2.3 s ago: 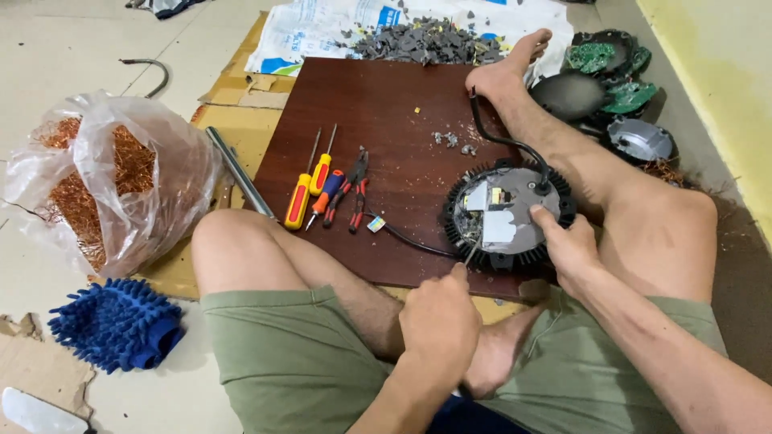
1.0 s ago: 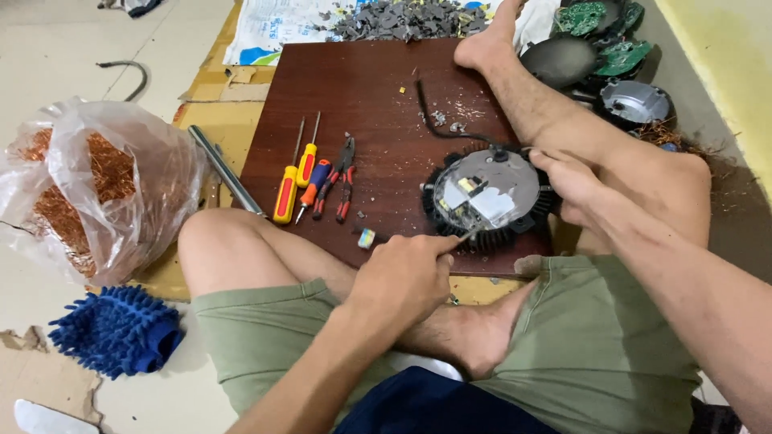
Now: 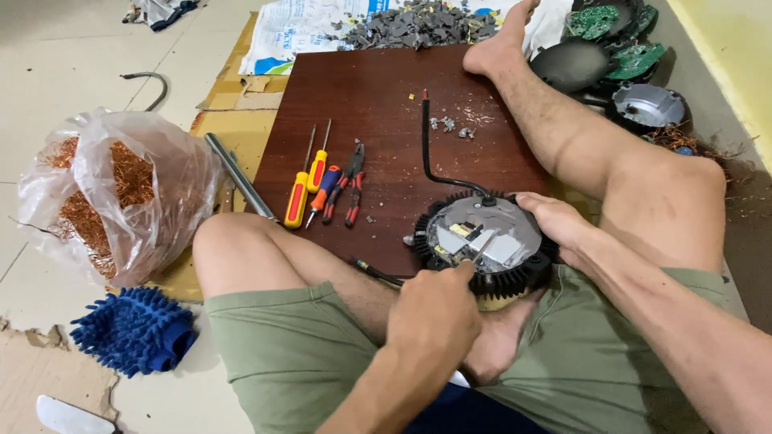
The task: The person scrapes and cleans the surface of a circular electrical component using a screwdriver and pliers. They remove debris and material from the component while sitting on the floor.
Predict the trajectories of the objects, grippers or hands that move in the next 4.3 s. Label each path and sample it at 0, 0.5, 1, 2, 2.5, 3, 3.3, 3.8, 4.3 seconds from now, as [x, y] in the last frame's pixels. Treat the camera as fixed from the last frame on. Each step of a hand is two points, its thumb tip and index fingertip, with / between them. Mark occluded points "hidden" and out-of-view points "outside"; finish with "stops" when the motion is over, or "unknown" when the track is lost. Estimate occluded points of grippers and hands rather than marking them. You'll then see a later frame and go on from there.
round black finned electrical component with cables: [485, 242] [476, 210] [479, 215] [475, 218] [472, 212] [472, 217] [479, 219] [478, 223] [473, 226]
long screwdriver with dark blue handle: [474, 258] [488, 235] [464, 248] [471, 237] [480, 236] [467, 245] [491, 250] [461, 253] [499, 233]
left hand: [459, 300]/[462, 284] [493, 263]/[485, 246] [437, 271]/[455, 263] [445, 256]/[454, 254] [469, 276]/[478, 254] [448, 283]/[454, 251] [488, 289]/[497, 264] [434, 267]/[447, 263] [485, 268]/[480, 269]
right hand: [523, 201]/[509, 200] [527, 207]/[545, 208] [532, 179]/[539, 186] [520, 180]/[518, 181] [533, 195]/[529, 195] [537, 203]/[526, 202] [538, 220]/[537, 209] [537, 207]/[539, 210] [529, 217]/[531, 216]

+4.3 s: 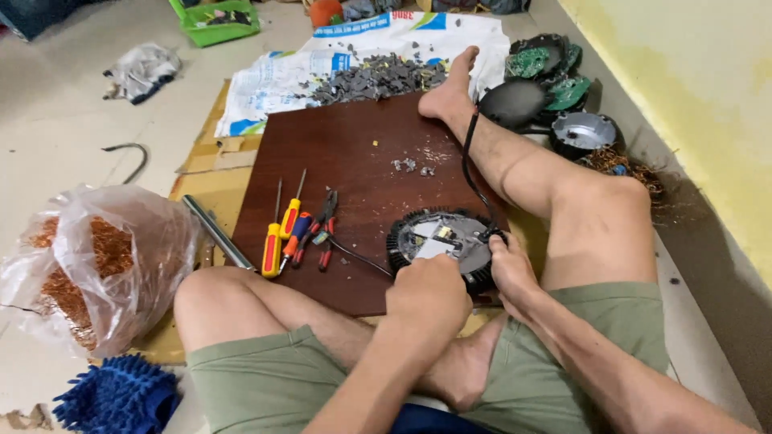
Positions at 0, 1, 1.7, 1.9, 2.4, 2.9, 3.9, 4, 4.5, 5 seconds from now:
round black finned electrical component with cables: [443, 246] [452, 239] [450, 240] [453, 240] [458, 238] [457, 236] [460, 227] stops
long screwdriver with dark blue handle: [457, 251] [409, 264] [398, 246] [399, 247] [395, 245] [424, 256] [461, 245] [466, 237] [460, 229] [455, 222]
left hand: [446, 285]/[445, 287] [404, 285]/[412, 259] [391, 285]/[391, 254] [394, 286]/[393, 255] [392, 284]/[390, 255] [417, 273]/[424, 259] [456, 259]/[460, 265] [459, 263]/[462, 269] [484, 226]/[479, 252] [466, 234]/[471, 236]
right hand: [492, 233]/[496, 232] [477, 246]/[471, 233] [475, 245]/[478, 230] [479, 243]/[489, 231] [479, 180]/[498, 164] [482, 219]/[484, 213] [488, 229]/[512, 232] stops

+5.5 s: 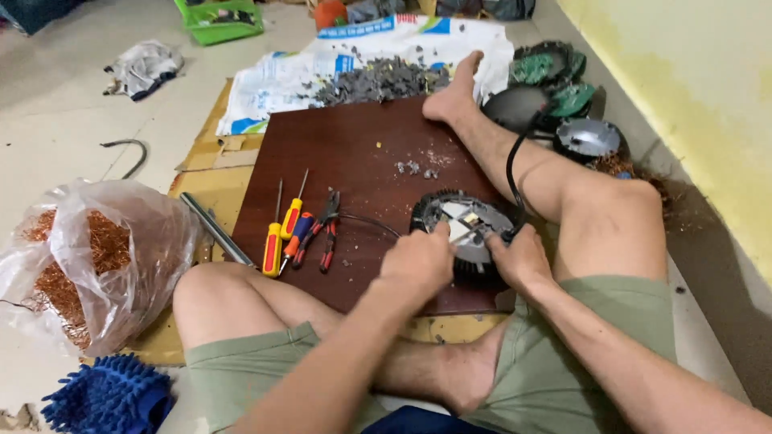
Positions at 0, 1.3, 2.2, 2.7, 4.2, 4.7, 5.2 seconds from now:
round black finned electrical component with cables: [464, 233] [456, 233] [458, 252] [456, 248] [456, 249] [455, 248] [465, 218]
long screwdriver with dark blue handle: [452, 222] [400, 225] [381, 245] [378, 283] [383, 284] [409, 274] [402, 272]
left hand: [448, 249]/[439, 240] [386, 239]/[396, 226] [366, 254]/[372, 245] [363, 306]/[365, 296] [373, 301]/[375, 292] [393, 287]/[402, 277] [383, 286]/[394, 285]
right hand: [493, 235]/[521, 235] [480, 232]/[504, 227] [474, 241]/[490, 209] [450, 226]/[445, 209] [500, 154]/[511, 158] [497, 217]/[514, 217] [496, 189]/[530, 183]

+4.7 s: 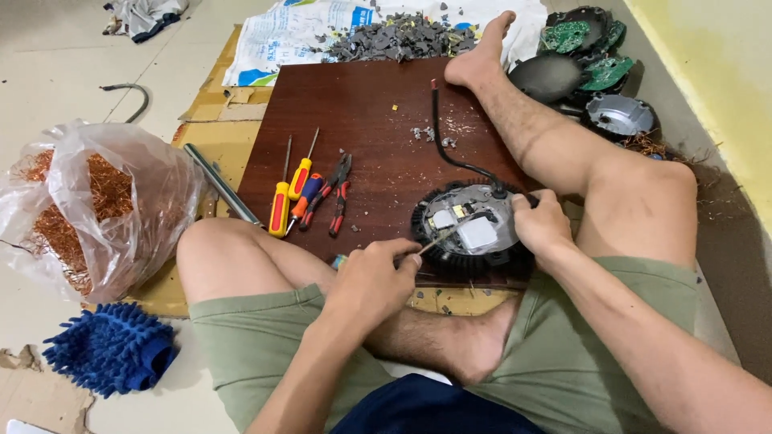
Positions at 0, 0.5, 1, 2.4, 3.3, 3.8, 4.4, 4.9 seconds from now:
round black finned electrical component with cables: [473, 224] [488, 193] [487, 193] [481, 194] [484, 191] [469, 162] [454, 169] [454, 169]
long screwdriver with dark blue handle: [427, 247] [410, 240] [408, 246] [350, 219] [353, 199] [375, 212] [348, 214] [348, 214]
small knife with wooden handle: [207, 203] [207, 203] [207, 203] [207, 203] [207, 203] [207, 203] [207, 203] [231, 189]
left hand: [411, 259]/[419, 250] [402, 257]/[410, 258] [414, 263]/[420, 250] [356, 238]/[356, 238] [359, 234]/[352, 219] [373, 256]/[361, 241] [329, 229]/[323, 234] [229, 254]/[229, 244]
right hand: [517, 195]/[532, 198] [520, 166]/[555, 162] [510, 177]/[556, 168] [503, 166]/[547, 157] [512, 173]/[543, 171] [528, 155]/[529, 177] [513, 200]/[515, 198] [489, 212]/[497, 214]

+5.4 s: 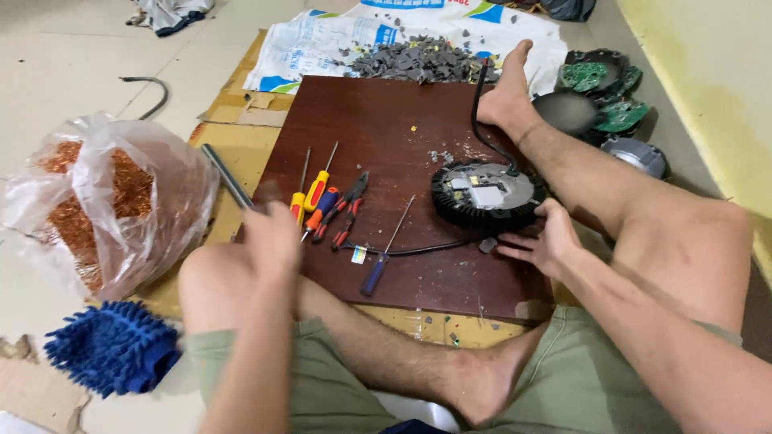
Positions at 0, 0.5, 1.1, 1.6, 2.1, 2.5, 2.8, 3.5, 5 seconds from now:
round black finned electrical component with cables: [487, 195] [494, 213] [485, 226] [486, 226] [492, 226] [482, 226] [484, 228] [475, 230] [476, 230]
small knife with wooden handle: [270, 199] [458, 289] [448, 311] [457, 310] [459, 298] [461, 289] [448, 307] [440, 293] [370, 267]
left hand: [273, 204]/[272, 211] [423, 280]/[413, 277] [433, 293]/[444, 288] [433, 276]/[435, 273] [475, 256]/[461, 256] [429, 256]/[429, 277] [421, 287]/[420, 278] [422, 288]/[422, 306] [385, 253]/[383, 257]
right hand: [534, 205]/[525, 210] [506, 222]/[541, 210] [503, 236]/[541, 223] [506, 234]/[542, 222] [498, 237]/[538, 225] [498, 236]/[537, 221] [501, 239]/[540, 227] [489, 213]/[532, 216] [494, 211]/[534, 220]

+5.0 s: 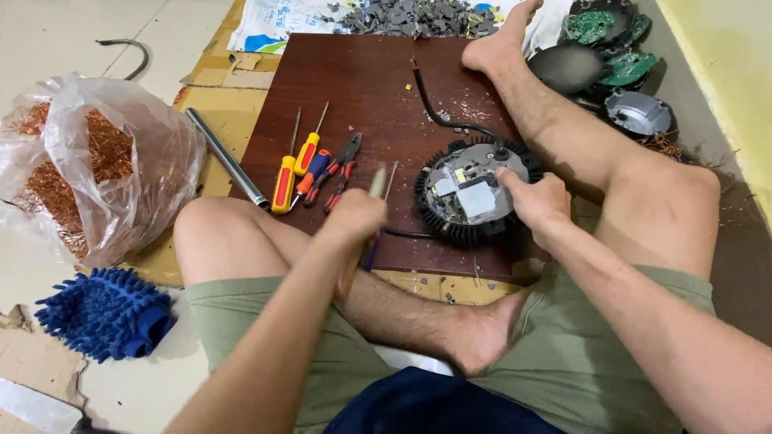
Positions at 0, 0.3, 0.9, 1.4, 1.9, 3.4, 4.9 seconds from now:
long screwdriver with dark blue handle: [381, 217] [381, 217] [386, 210] [419, 243] [412, 235] [436, 250] hidden
small knife with wooden handle: [365, 217] [297, 175] [296, 198] stops
left hand: [385, 216]/[383, 220] [332, 201]/[303, 176] [382, 249]/[374, 232] [399, 250]/[409, 243] [397, 243]/[400, 242] [413, 266]/[431, 260] [462, 258]/[464, 258]
right hand: [495, 171]/[536, 181] [502, 173]/[539, 188] [501, 171]/[541, 185] [507, 178]/[546, 188] [507, 182]/[549, 189] stops

